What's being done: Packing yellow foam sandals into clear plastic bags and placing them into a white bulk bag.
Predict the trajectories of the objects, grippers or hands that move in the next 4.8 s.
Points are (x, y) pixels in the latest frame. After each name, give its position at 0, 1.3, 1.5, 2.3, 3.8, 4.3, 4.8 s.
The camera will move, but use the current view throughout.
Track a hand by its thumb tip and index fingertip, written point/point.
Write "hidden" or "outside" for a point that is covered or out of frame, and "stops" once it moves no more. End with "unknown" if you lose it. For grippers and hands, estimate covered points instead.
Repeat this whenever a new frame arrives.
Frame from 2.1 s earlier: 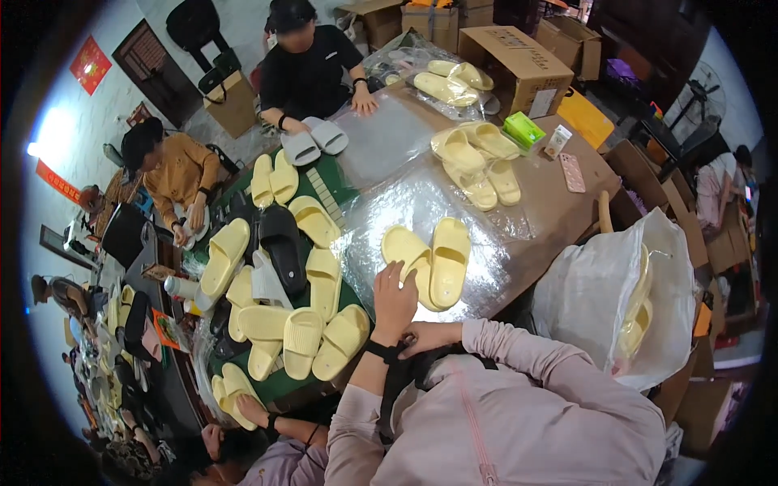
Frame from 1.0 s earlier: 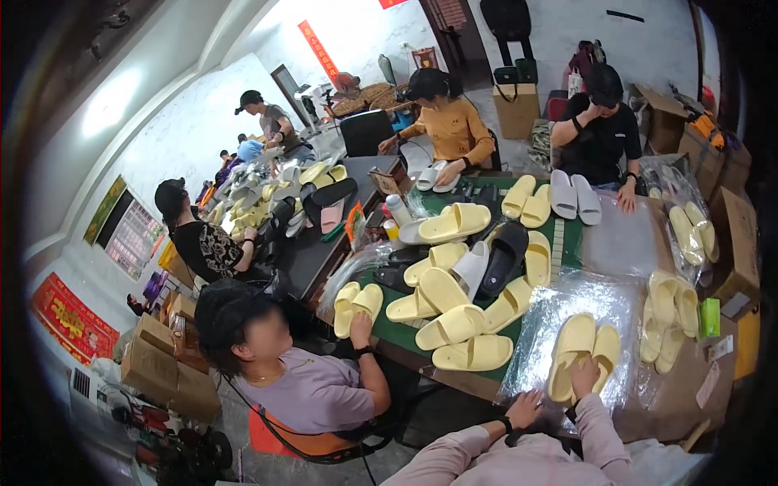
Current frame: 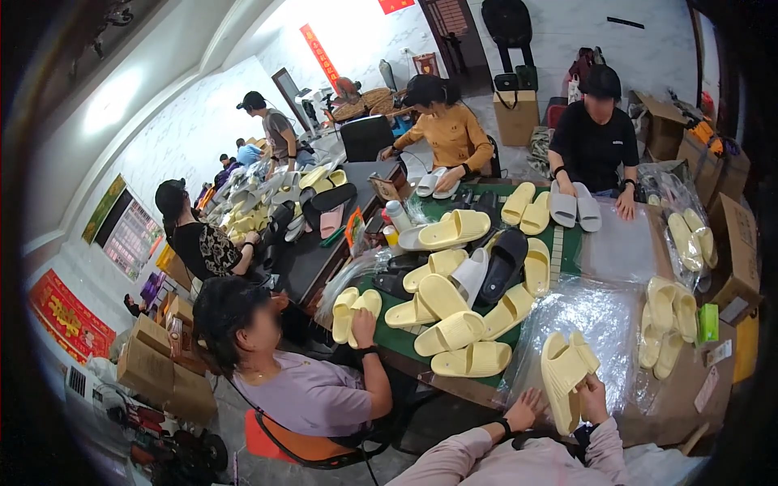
pair of yellow foam sandals: (568, 374) (577, 379) (569, 391) (578, 381) (588, 353) (574, 359) (588, 362)
clear plastic bag: (576, 334) (576, 334) (576, 334) (579, 336) (579, 346) (575, 349) (583, 351)
left hand: (532, 421)/(545, 402) (533, 411)/(540, 390) (533, 405)/(537, 397) (548, 363)/(559, 340) (553, 421)/(581, 410) (537, 385)/(540, 362) (539, 421)/(548, 409)
right hand: (577, 388)/(576, 374) (591, 382)/(587, 372) (587, 396)/(580, 387) (592, 384)/(589, 378) (583, 361)/(594, 352) (578, 365)/(585, 355) (579, 366)/(592, 352)

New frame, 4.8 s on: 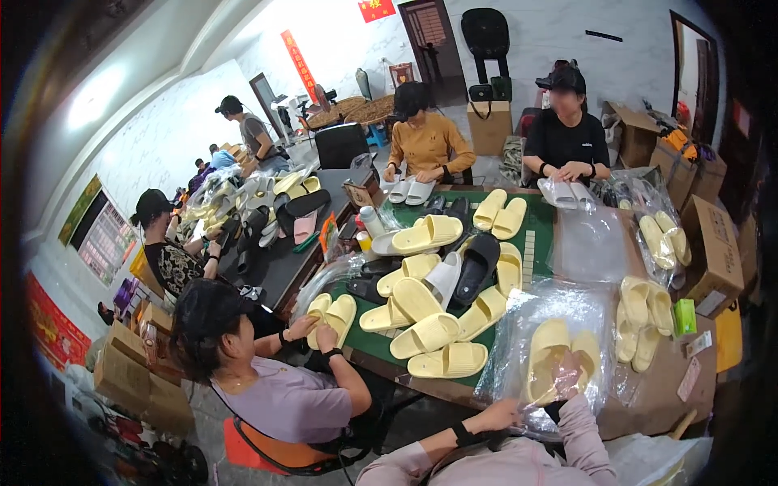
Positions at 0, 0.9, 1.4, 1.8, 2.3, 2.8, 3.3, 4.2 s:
pair of yellow foam sandals: (563, 358) (509, 368) (493, 372) (483, 367) (567, 343) (546, 345) (637, 328) (648, 275)
clear plastic bag: (557, 349) (532, 347) (526, 351) (519, 351) (562, 344) (545, 358) (611, 342) (647, 282)
left hand: (519, 417)/(527, 405) (537, 377)/(545, 368) (541, 377)/(547, 368) (545, 379)/(553, 366) (517, 389)/(522, 368) (504, 405)/(507, 398) (502, 406)/(509, 395) (501, 406)/(514, 389)
right hand: (554, 362)/(566, 349) (540, 386)/(550, 357) (540, 384)/(562, 340) (550, 370)/(551, 359) (615, 349)/(614, 339) (591, 370)/(588, 359) (570, 366)/(566, 359) (618, 338)/(625, 321)

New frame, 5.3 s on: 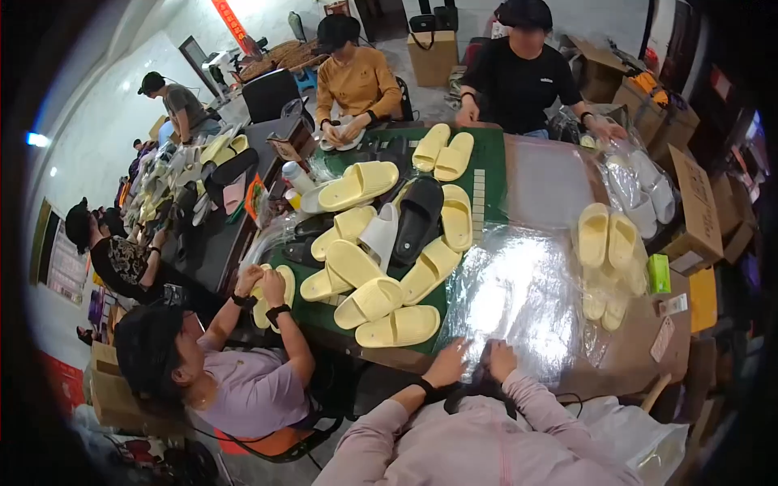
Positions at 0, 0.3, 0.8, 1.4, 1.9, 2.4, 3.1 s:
pair of yellow foam sandals: (383, 315) (383, 315) (383, 314) (397, 310) (398, 307) (486, 308) (511, 328)
left hand: (467, 366)/(472, 343) (403, 323)/(376, 319) (378, 306)/(363, 313) (414, 306)/(406, 310) (403, 306)/(406, 305) (482, 299)/(495, 298) (496, 334)/(495, 335)
right hand: (491, 362)/(493, 343) (488, 359)/(496, 343) (491, 359)/(500, 341) (494, 360)/(501, 343) (489, 367)/(499, 342) (495, 364)/(498, 342) (541, 329)/(541, 327)

